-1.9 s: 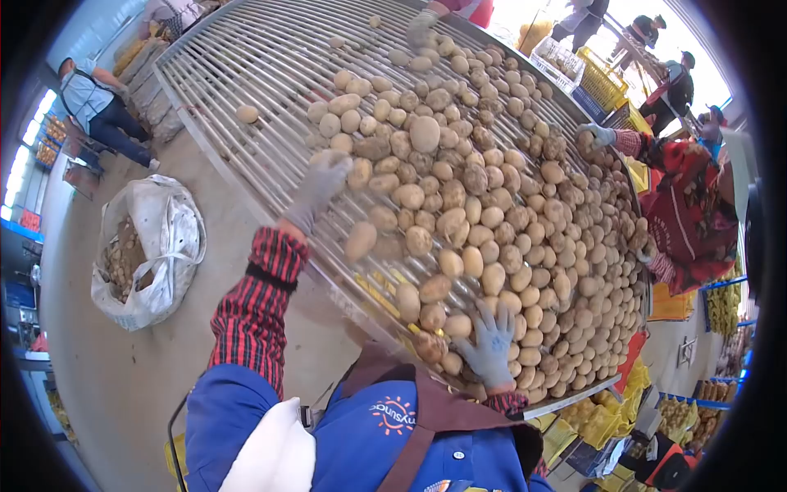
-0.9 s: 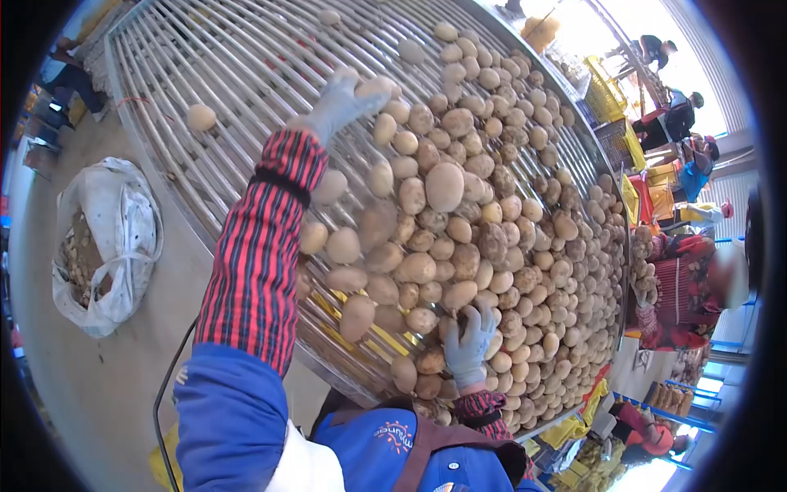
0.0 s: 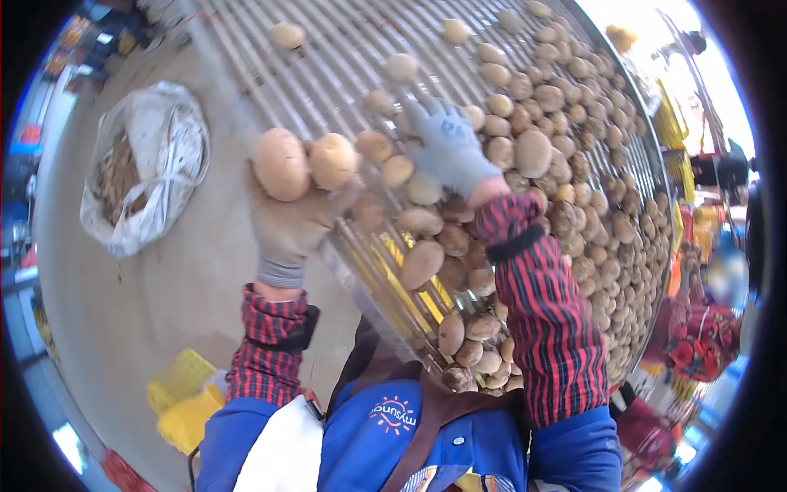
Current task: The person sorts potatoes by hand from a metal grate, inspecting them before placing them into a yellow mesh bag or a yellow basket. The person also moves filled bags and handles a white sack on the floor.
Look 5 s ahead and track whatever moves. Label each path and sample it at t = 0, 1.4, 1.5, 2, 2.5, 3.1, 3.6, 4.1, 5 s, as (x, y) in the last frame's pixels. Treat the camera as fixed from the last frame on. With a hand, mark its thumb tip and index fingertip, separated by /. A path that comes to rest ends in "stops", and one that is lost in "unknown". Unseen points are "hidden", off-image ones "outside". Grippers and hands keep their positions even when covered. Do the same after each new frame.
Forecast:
handful of smooth pale potatoes: (305, 164) (490, 351) (519, 380) (520, 445) (519, 435) hidden hidden hidden hidden
round tan potato: hidden (537, 394) (558, 418) (522, 462) hidden hidden hidden hidden hidden
handful of muddy and pale potatoes: hidden hidden hidden hidden hidden hidden hidden (566, 294) (510, 341)
left hand: (240, 165)/(297, 141) (471, 342)/(525, 352) (521, 377)/(554, 386) (548, 444)/(544, 454) (528, 433)/(516, 438) (490, 344)/(502, 320) (542, 320)/(559, 305) (565, 304)/(566, 286) (528, 317)/(533, 316)
right hand: (414, 135)/(407, 100) (534, 409)/(546, 374) (562, 432)/(570, 399) (529, 469)/(530, 458) (509, 458)/(510, 449) (512, 377)/(525, 361) (546, 350)/(556, 342) (565, 324)/(579, 312) (546, 296)/(555, 283)

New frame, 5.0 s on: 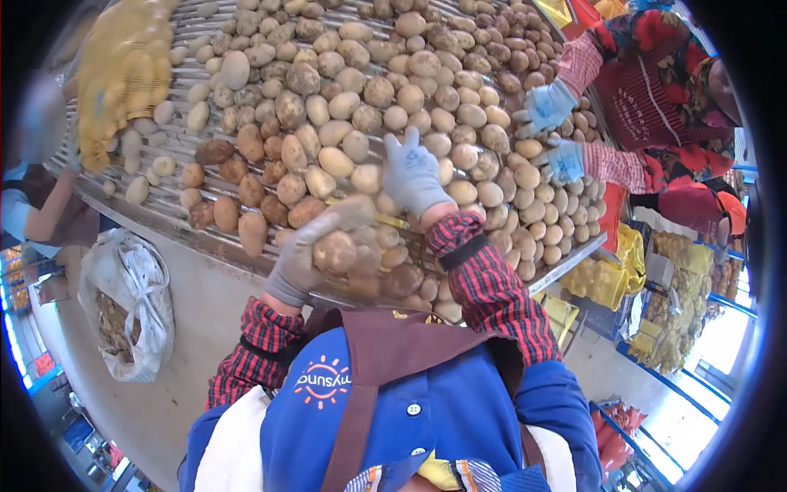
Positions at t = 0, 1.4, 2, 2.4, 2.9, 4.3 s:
handful of muddy and pale potatoes: (336, 252) (289, 190) (287, 190) (280, 191) (248, 225) (244, 286)
large mud-patched potato: hidden (417, 67) (368, 122) (304, 164) (257, 201) (268, 258)
left hand: (326, 211)/(353, 202) (260, 164)/(309, 155) (258, 162)/(309, 154) (251, 170)/(290, 154) (218, 202)/(251, 186) (202, 266)/(254, 234)
right hand: (395, 165)/(395, 143) (448, 40)/(396, 45) (374, 122)/(371, 95) (295, 178)/(295, 147) (254, 181)/(244, 171) (372, 213)/(363, 186)

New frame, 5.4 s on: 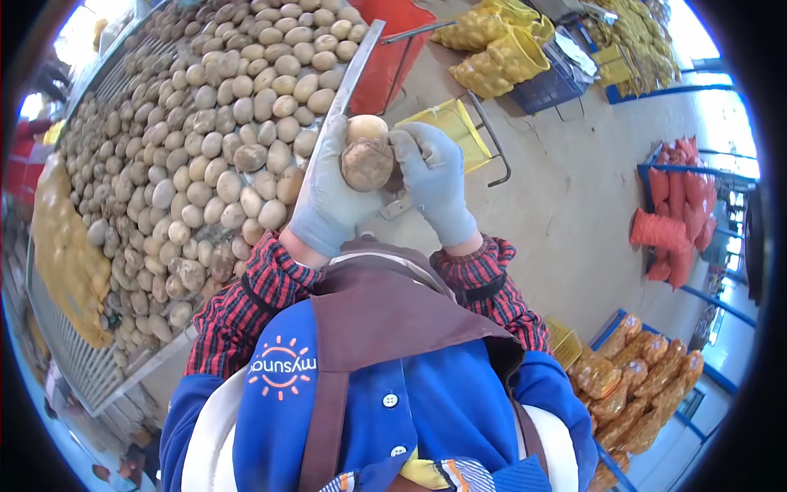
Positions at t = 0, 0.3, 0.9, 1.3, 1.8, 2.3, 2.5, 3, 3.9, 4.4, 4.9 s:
handful of muddy and pale potatoes: (366, 153) (424, 146) hidden hidden hidden hidden hidden hidden hidden hidden hidden
large round blotchy potato: hidden hidden hidden hidden (123, 201) (126, 245) (134, 261) (146, 259) (146, 290) (156, 300) (162, 329)
left hand: (335, 122)/(375, 126) (417, 123)/(433, 131) (162, 281)/(171, 262) (135, 308)/(136, 293) (107, 235)/(116, 212) (120, 257)/(123, 235) (121, 263)/(128, 243) (160, 271)/(129, 254) (133, 284)/(133, 277) (143, 286)/(148, 263) (139, 309)/(151, 282)
right hand: (391, 141)/(390, 137) (472, 137)/(465, 132) (171, 215)/(169, 208) (144, 175)/(126, 168) (116, 180)/(121, 195) (118, 228)/(141, 233) (147, 254)/(135, 242) (155, 278)/(139, 244) (197, 193)/(184, 182) (195, 197)/(184, 189) (159, 252)/(142, 236)

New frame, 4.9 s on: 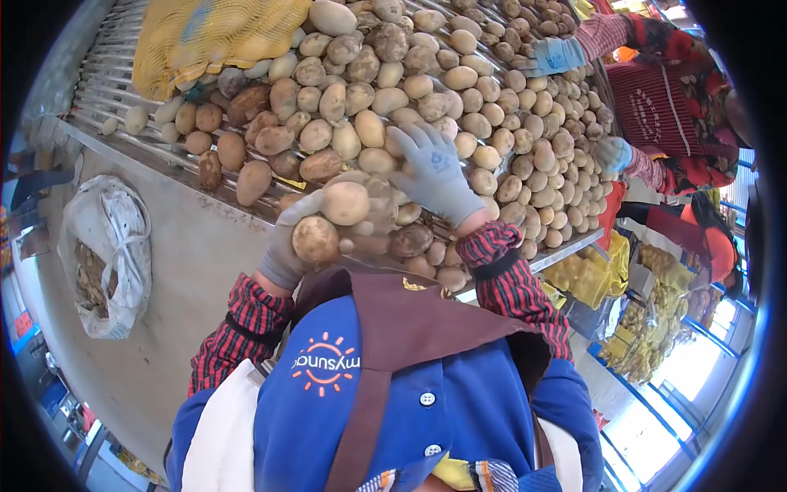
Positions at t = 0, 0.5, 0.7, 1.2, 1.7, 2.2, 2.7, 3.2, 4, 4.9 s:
large round blotchy potato: (315, 240) (275, 238) (289, 235) (335, 193) (384, 235) (466, 287) (528, 323) (529, 324) (533, 303) hidden
pale egg-shaped potato: (346, 203) (282, 197) (298, 190) (353, 149) (408, 189) (498, 260) (554, 304) (546, 356) (548, 329) hidden
oblong potato with dark blemish: hidden hidden hidden (447, 154) (483, 203) (538, 256) (569, 306) (552, 367) (551, 334) hidden
left hand: (309, 183)/(359, 181) (247, 190)/(298, 178) (261, 180)/(312, 170) (316, 134)/(373, 133) (376, 171)/(428, 180) (483, 230)/(509, 258) (549, 291)/(549, 320) (541, 299)/(540, 316) (546, 280)/(539, 293) (525, 274)/(547, 257)
right hand: (399, 171)/(403, 131) (452, 152)/(458, 125) (405, 147)/(400, 119) (474, 138)/(442, 121) (528, 203)/(489, 175) (566, 257)/(552, 235) (577, 314)/(578, 294) (555, 375)/(559, 360) (559, 337)/(557, 325) (507, 268)/(505, 267)

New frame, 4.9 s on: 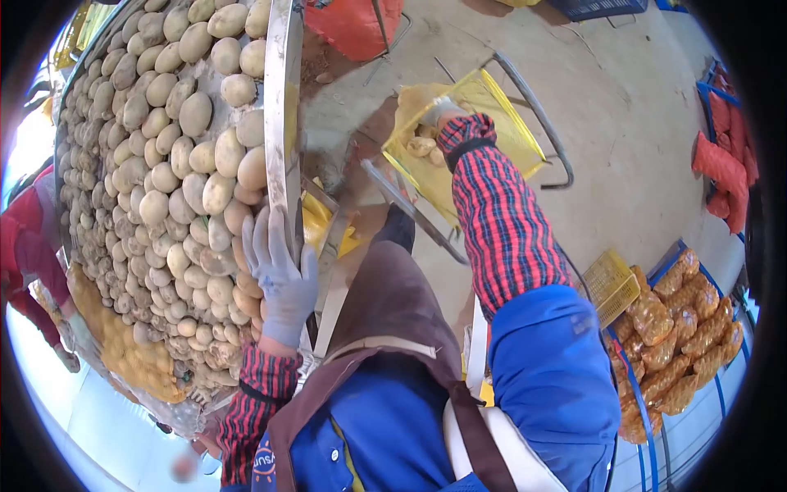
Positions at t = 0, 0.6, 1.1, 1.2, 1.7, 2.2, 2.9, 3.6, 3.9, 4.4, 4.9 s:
large round blotchy potato: hidden hidden (350, 367) (335, 400) (224, 410) (185, 415) (175, 405) (192, 413) (194, 418) (199, 407) (196, 400)
left hand: (305, 247)/(274, 207) (307, 250)/(276, 209) (295, 352)/(348, 338) (278, 379)/(334, 378) (189, 387)/(213, 379) (166, 381)/(187, 402) (163, 404)/(165, 388) (212, 417)/(175, 414) (208, 429)/(178, 400) (204, 426)/(192, 394) (192, 407)/(195, 389)
right hand: (415, 122)/(421, 115) (417, 163)/(422, 139) (343, 383)/(315, 348) (324, 421)/(300, 385) (217, 434)/(197, 407) (171, 434)/(153, 415) (184, 416)/(155, 396) (181, 419)/(172, 392) (218, 438)/(177, 405) (209, 411)/(186, 392) (215, 414)/(185, 388)

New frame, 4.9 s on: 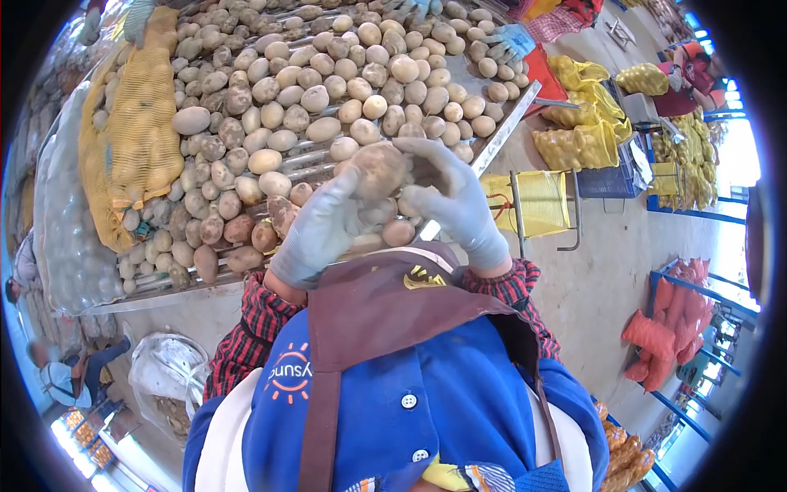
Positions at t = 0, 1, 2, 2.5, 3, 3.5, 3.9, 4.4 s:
large pale oval potato: (191, 121) (189, 117) (341, 38) hidden hidden hidden hidden hidden
small brown potato: hidden hidden hidden hidden hidden hidden (187, 314) (299, 398)
left hand: (353, 171)/(384, 163) (230, 121)/(218, 105) (330, 78)/(325, 43) (331, 143)/(323, 117) (204, 182)/(182, 166) (265, 174)/(244, 134) (195, 308)/(192, 302) (292, 403)/(294, 392)
right hand: (411, 193)/(401, 146) (543, 195)/(546, 194) (369, 95)/(370, 70) (341, 113)/(332, 94) (174, 121)/(170, 95) (277, 112)/(260, 90) (316, 118)/(306, 95) (298, 206)/(288, 194)

